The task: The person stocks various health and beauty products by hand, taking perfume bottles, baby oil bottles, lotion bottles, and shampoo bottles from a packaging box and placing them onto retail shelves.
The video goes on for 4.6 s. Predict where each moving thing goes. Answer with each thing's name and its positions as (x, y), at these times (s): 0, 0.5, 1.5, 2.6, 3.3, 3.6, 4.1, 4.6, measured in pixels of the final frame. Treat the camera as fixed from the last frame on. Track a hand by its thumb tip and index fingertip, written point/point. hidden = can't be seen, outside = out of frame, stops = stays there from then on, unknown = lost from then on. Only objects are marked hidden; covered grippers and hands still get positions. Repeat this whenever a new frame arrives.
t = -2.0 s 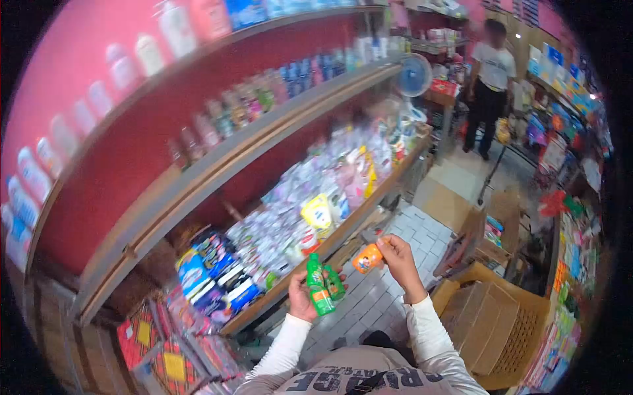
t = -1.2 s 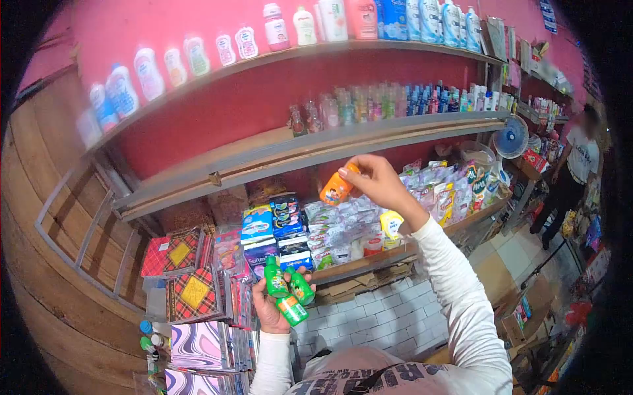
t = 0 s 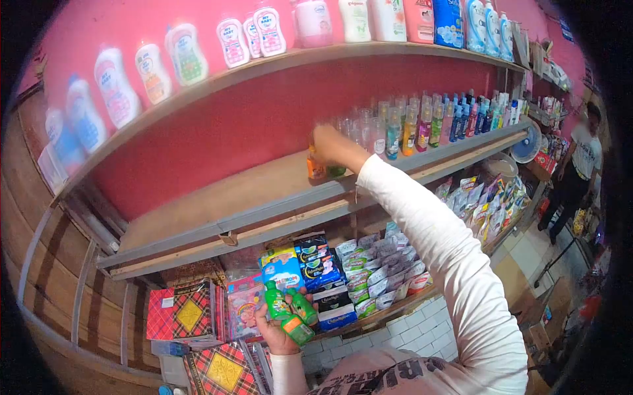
small green bottle: (276, 302) (280, 303) (296, 279) (303, 164) (304, 154) stops
small green bottle: (303, 308) (307, 305) (324, 282) (321, 279) (304, 286) (304, 289) (303, 284) (328, 254)
small green bottle with orange label: (297, 330) (303, 327) (319, 306) (317, 305) (305, 313) (305, 314) (305, 310) (319, 283)
left hand: (262, 305)/(290, 298) (268, 308)/(294, 299) (283, 278)/(311, 274) (310, 280)/(314, 261) (298, 287)/(290, 265) (300, 288)/(292, 266) (302, 284)/(289, 260) (333, 252)/(312, 223)
right hand: (311, 156)/(318, 146) (314, 157)/(317, 149) (301, 165)/(305, 154) (312, 138)/(313, 139) (307, 141)/(304, 134) (310, 147)/(308, 140) (307, 143)/(306, 138) (306, 232)/(303, 229)

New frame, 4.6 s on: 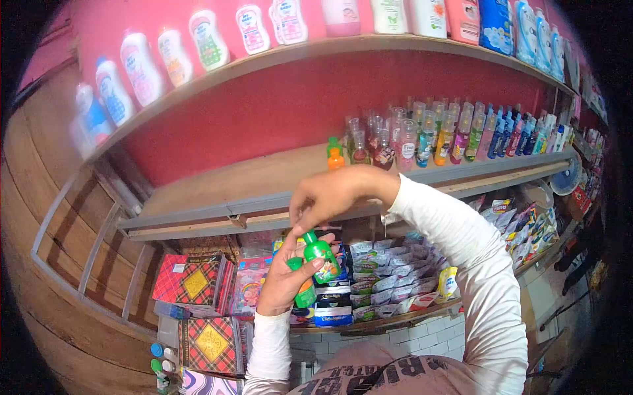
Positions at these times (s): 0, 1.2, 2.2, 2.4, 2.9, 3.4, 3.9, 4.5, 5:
small green bottle: (320, 259) (323, 135) (329, 142) stops
small green bottle with orange label: (303, 286) (286, 281) (279, 273) (271, 256) (298, 219) (288, 169) (304, 123) (331, 139) (327, 138)
left hand: (323, 260)/(311, 224) (275, 268)/(285, 242) (268, 262)/(280, 227) (256, 228)/(280, 198) (251, 159)/(311, 165) (300, 176)/(291, 161) (282, 224)/(276, 213) (288, 267)/(286, 256) (291, 261)/(290, 252)
right hand: (300, 234)/(301, 228) (322, 123)/(329, 119) (328, 129)/(330, 126) (298, 138)/(299, 134) (287, 192)/(287, 183) (290, 151)/(288, 144) (307, 112)/(312, 107) (325, 131)/(332, 128) (324, 132)/(332, 130)

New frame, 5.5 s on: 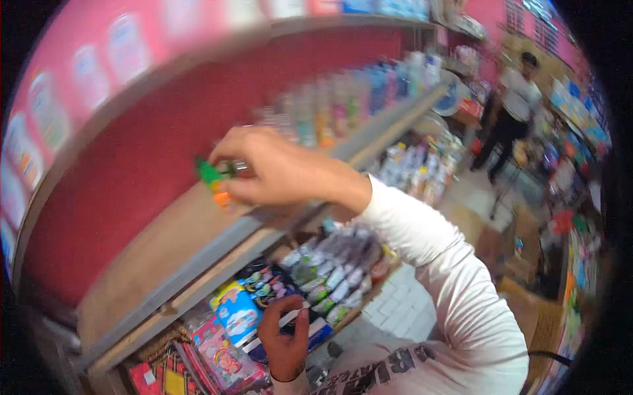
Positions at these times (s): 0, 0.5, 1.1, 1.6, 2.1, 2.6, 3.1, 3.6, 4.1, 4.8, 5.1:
small clear baby oil bottle with blue cap: hidden hidden hidden hidden hidden hidden (533, 260) (536, 259) (540, 245) (537, 256) (536, 256)
yellow shampoo bottle with white cap: hidden hidden hidden (515, 269) (515, 269) (515, 269) (515, 269) (518, 266) (537, 247) stops
left hand: (303, 312)/(296, 303) (448, 291)/(448, 284) (505, 278)/(508, 260) (528, 240)/(528, 234) (519, 251)/(519, 248) (514, 255)/(512, 253) (517, 259)/(516, 258) (517, 263)/(517, 262) (539, 240)/(539, 244) (510, 243)/(512, 239) (516, 246)/(514, 244)
right hand: (230, 184)/(222, 160) (456, 308)/(458, 303) (505, 314)/(510, 308) (530, 251)/(541, 249) (522, 258)/(526, 262) (521, 260)/(523, 267) (533, 256)/(531, 259) (536, 254)/(534, 259) (540, 242)/(537, 245) (538, 253)/(535, 255) (536, 253)/(533, 255)

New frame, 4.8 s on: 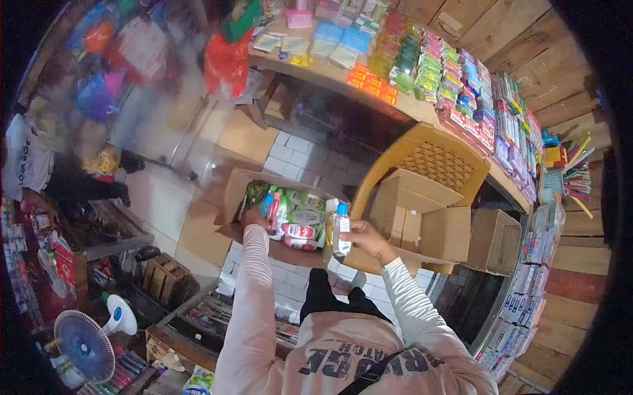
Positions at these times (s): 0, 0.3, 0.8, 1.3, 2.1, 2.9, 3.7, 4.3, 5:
small clear baby oil bottle with blue cap: (341, 231) (339, 234) (340, 239) (396, 290) (403, 379) outside hidden hidden outside
yellow shampoo bottle with white cap: (330, 227) (329, 230) (332, 248) (370, 314) outside outside outside outside outside
turquoise bottle with blue cap: (264, 208) (264, 203) (304, 254) (356, 336) outside outside outside outside outside
left hand: (267, 223)/(254, 209) (274, 212)/(265, 208) (286, 237)/(303, 236) (335, 335)/(347, 325) outside outside outside outside outside
right hand: (340, 235)/(335, 231) (337, 239)/(333, 235) (343, 242)/(330, 242) (411, 310)/(396, 301) (422, 389)/(410, 390) outside unknown

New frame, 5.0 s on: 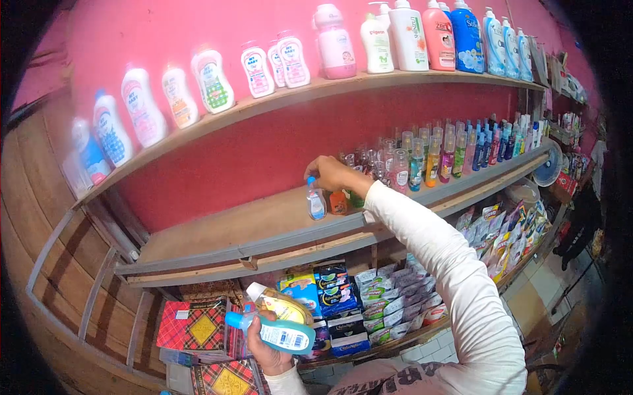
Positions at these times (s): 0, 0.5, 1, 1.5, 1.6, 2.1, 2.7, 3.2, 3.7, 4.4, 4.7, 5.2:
yellow shampoo bottle with white cap: (281, 306) (281, 301) (286, 287) (303, 282) (289, 266) (280, 166) (307, 183) stops
turquoise bottle with blue cap: (278, 334) (278, 328) (283, 317) (287, 314) (283, 313) (275, 322) (277, 325) (280, 323) stops
left hand: (250, 318)/(268, 320) (252, 312)/(269, 314) (261, 299)/(277, 300) (269, 301)/(286, 300) (268, 300)/(284, 298) (259, 311)/(274, 310) (264, 313)/(278, 314) (267, 310)/(281, 310) (268, 309)/(283, 310) stops
right hand: (313, 187)/(309, 178) (309, 188)/(305, 179) (305, 186)/(301, 161) (292, 265)/(275, 257) (287, 250)/(271, 240) (289, 154)/(283, 139) (308, 176)/(298, 166) (307, 176)/(296, 166) (306, 176)/(295, 166) stops

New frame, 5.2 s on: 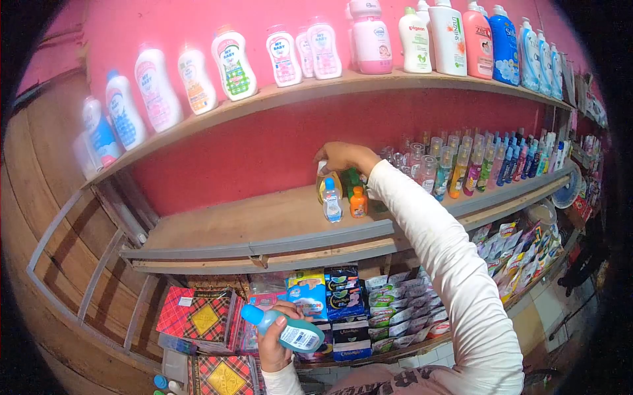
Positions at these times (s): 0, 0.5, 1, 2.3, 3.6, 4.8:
turquoise bottle with blue cap: (289, 332) (285, 309) (303, 284) (305, 144) (321, 162) (346, 166)
left hand: (280, 318)/(295, 318) (287, 292)/(296, 294) (319, 280)/(320, 265) (282, 333)/(276, 326) (277, 341)/(272, 330) (330, 323)/(326, 317)
right hand: (322, 175)/(316, 161) (299, 174)/(297, 157) (292, 262)/(281, 247) (320, 129)/(322, 124) (322, 158)/(332, 159) (413, 386)/(417, 389)

